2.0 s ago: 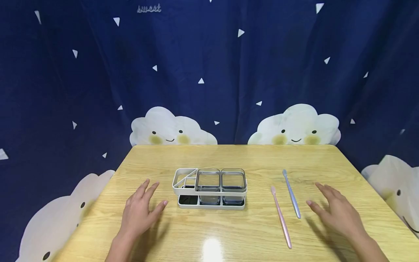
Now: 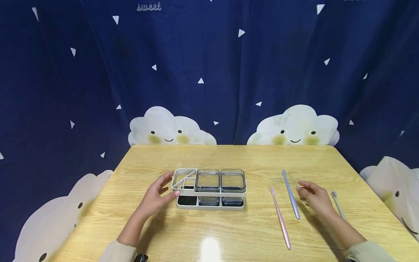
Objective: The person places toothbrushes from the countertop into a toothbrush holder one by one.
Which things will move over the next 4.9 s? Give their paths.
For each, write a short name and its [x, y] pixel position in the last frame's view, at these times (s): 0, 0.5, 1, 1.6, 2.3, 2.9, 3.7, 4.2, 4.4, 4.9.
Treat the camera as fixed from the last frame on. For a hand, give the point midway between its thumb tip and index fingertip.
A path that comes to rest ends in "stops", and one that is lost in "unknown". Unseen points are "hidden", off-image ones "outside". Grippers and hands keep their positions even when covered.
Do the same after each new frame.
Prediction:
right hand: [300, 184] [296, 182] [293, 181] [291, 182] [289, 184] [288, 186] [291, 183] [291, 180] [290, 179] [290, 175]

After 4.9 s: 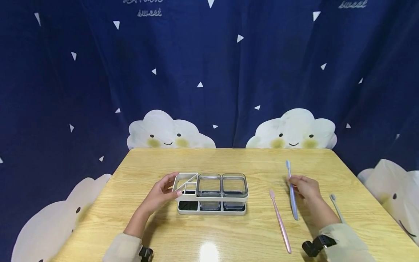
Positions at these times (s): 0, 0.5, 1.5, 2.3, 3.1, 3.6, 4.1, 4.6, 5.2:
blue toothbrush: [292, 191] [291, 189] [293, 182] [282, 173] [265, 168] [254, 162] [237, 160] [222, 161] [209, 162]
right hand: [288, 178] [290, 175] [295, 170] [283, 165] [267, 160] [257, 154] [239, 153] [224, 154] [210, 154]

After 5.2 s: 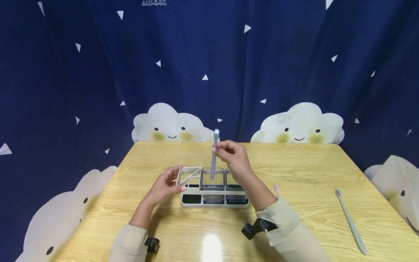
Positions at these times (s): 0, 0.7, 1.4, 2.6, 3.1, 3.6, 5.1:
blue toothbrush: [214, 156] [202, 158] [197, 163] [198, 175] [198, 177] [198, 177] [198, 184]
right hand: [215, 148] [202, 150] [197, 157] [199, 170] [199, 172] [200, 172] [238, 171]

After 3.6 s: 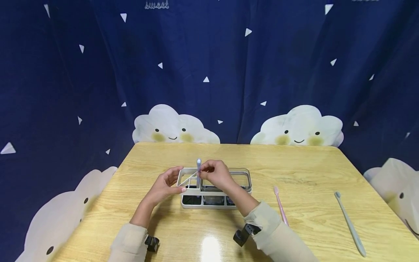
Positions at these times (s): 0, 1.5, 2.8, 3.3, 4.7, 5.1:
right hand: [201, 173] [238, 172] [276, 183] [282, 186] [281, 203] [277, 203]

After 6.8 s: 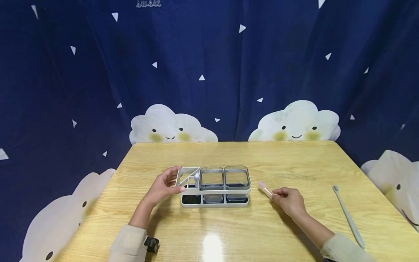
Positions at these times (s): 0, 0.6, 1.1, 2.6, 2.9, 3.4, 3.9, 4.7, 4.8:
pink toothbrush: [280, 202] [283, 200] [282, 194] [257, 175] [251, 169] [246, 160] [239, 155] [223, 149] [221, 149]
right hand: [273, 195] [276, 187] [278, 181] [259, 169] [253, 163] [248, 154] [241, 147] [225, 140] [224, 139]

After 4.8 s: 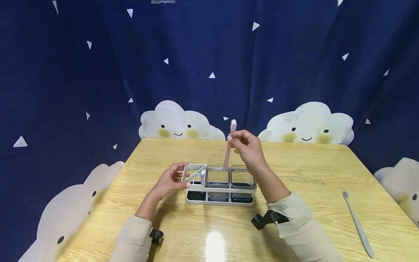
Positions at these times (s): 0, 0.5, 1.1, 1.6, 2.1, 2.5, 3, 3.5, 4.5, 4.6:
pink toothbrush: [228, 147] [220, 148] [211, 149] [206, 156] [202, 165] [200, 171] [199, 174] stops
right hand: [231, 138] [222, 138] [213, 139] [208, 146] [204, 156] [201, 162] [201, 165] [199, 167] [212, 165] [215, 164]

